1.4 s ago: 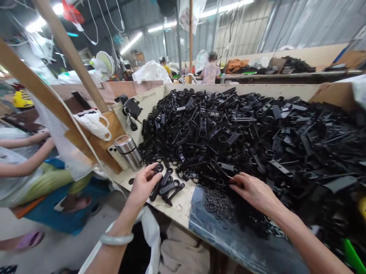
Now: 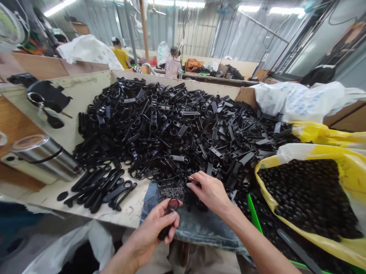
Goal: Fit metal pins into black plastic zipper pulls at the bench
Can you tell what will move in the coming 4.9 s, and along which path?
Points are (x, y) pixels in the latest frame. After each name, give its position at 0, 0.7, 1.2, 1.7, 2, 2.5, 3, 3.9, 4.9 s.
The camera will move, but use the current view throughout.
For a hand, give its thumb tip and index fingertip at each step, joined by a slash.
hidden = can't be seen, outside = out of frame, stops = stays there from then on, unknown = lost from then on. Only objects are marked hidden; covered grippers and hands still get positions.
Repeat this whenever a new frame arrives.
black plastic clip with ring end: (168, 218) (163, 237) (171, 237) (172, 243) (174, 249) (168, 242) (163, 248) (160, 207) (160, 230)
small black tool with thin metal tip: (196, 183) (191, 222) (193, 229) (196, 238) (198, 244) (190, 236) (186, 238) (200, 225) (216, 219)
left hand: (182, 211)/(180, 205) (171, 223)/(175, 220) (180, 241)/(181, 236) (181, 250)/(181, 231) (178, 257)/(182, 243) (174, 250)/(176, 230) (173, 250)/(174, 233) (165, 206)/(164, 215) (173, 228)/(168, 236)
right hand: (191, 183)/(191, 181) (195, 222)/(187, 219) (183, 229)/(176, 230) (183, 234)/(175, 236) (183, 243)/(179, 225) (175, 228)/(169, 224) (171, 239)/(163, 228) (188, 217)/(183, 221) (201, 213)/(199, 217)

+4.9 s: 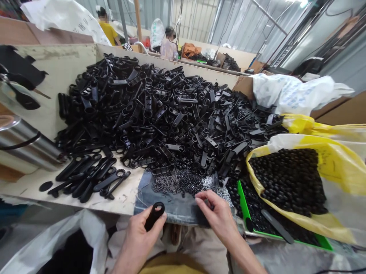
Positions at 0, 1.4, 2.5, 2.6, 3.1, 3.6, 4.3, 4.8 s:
black plastic clip with ring end: (154, 216) (152, 216) (160, 220) (160, 220) (163, 214) (156, 211) stops
small black tool with thin metal tip: (208, 204) hidden (192, 214) (188, 216) (181, 217) hidden hidden hidden
left hand: (167, 214)/(162, 221) (165, 206)/(164, 214) (169, 221)/(170, 214) (170, 225)/(170, 214) (165, 223)/(161, 205) (163, 213)/(162, 204) (161, 217)/(157, 204) (163, 211)/(164, 207)
right hand: (194, 199)/(192, 202) (168, 205)/(168, 207) (176, 210)/(175, 210) (175, 211)/(173, 211) (170, 211)/(169, 217) (169, 222)/(160, 211) (175, 219)/(166, 217) (172, 218)/(164, 206)

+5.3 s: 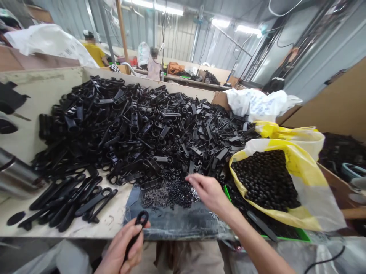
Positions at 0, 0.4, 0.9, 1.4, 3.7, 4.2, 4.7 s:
black plastic clip with ring end: (136, 234) (145, 225) (156, 231) (152, 233) (123, 241) (108, 250) (93, 260)
left hand: (142, 221)/(146, 229) (154, 213)/(154, 210) (161, 224)/(164, 215) (158, 233)/(159, 215) (130, 233)/(133, 234) unknown
right hand: (190, 180)/(187, 187) (185, 164)/(186, 166) (171, 223)/(160, 212) (172, 220)/(167, 223) unknown

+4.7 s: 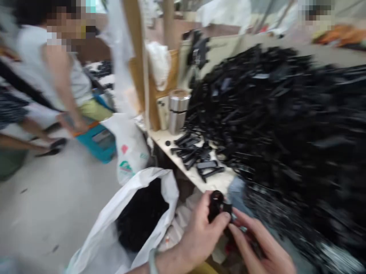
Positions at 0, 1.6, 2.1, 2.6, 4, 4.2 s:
black plastic clip with ring end: (215, 207) (270, 217) (281, 244) (302, 265) hidden hidden

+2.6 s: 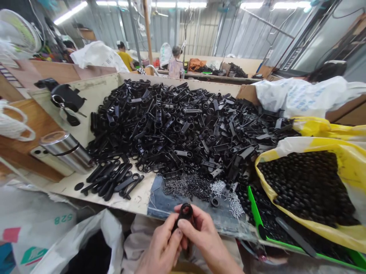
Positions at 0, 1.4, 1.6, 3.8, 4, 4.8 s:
black plastic clip with ring end: (182, 218) hidden hidden hidden hidden (135, 167)

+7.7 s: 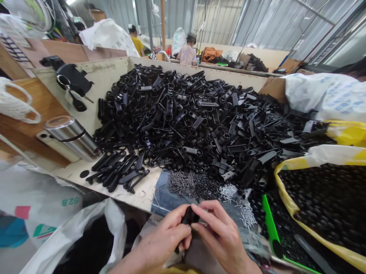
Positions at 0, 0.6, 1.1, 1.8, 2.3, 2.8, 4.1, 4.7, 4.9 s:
black plastic clip with ring end: (187, 221) (195, 226) (194, 230) (198, 229) (192, 226) (182, 217) (182, 222) (175, 207) (184, 202)
small black tool with thin metal tip: (214, 218) (210, 220) (215, 234) (224, 249) (201, 222) (204, 213) hidden (223, 217) (220, 210)
left hand: (193, 231)/(200, 219) (201, 229)/(205, 225) (197, 234)/(196, 215) (201, 235)/(208, 227) (187, 230)/(197, 219) (189, 223)/(181, 207) (184, 226)/(181, 208) (180, 206)/(181, 210) (179, 202)/(185, 204)
right hand: (199, 221)/(191, 207) (205, 227)/(192, 208) (203, 223)/(193, 213) (205, 234)/(204, 219) (196, 221)/(187, 207) (192, 204)/(183, 200) (186, 214)/(180, 208) (210, 206)/(205, 209) (211, 200)/(207, 203)

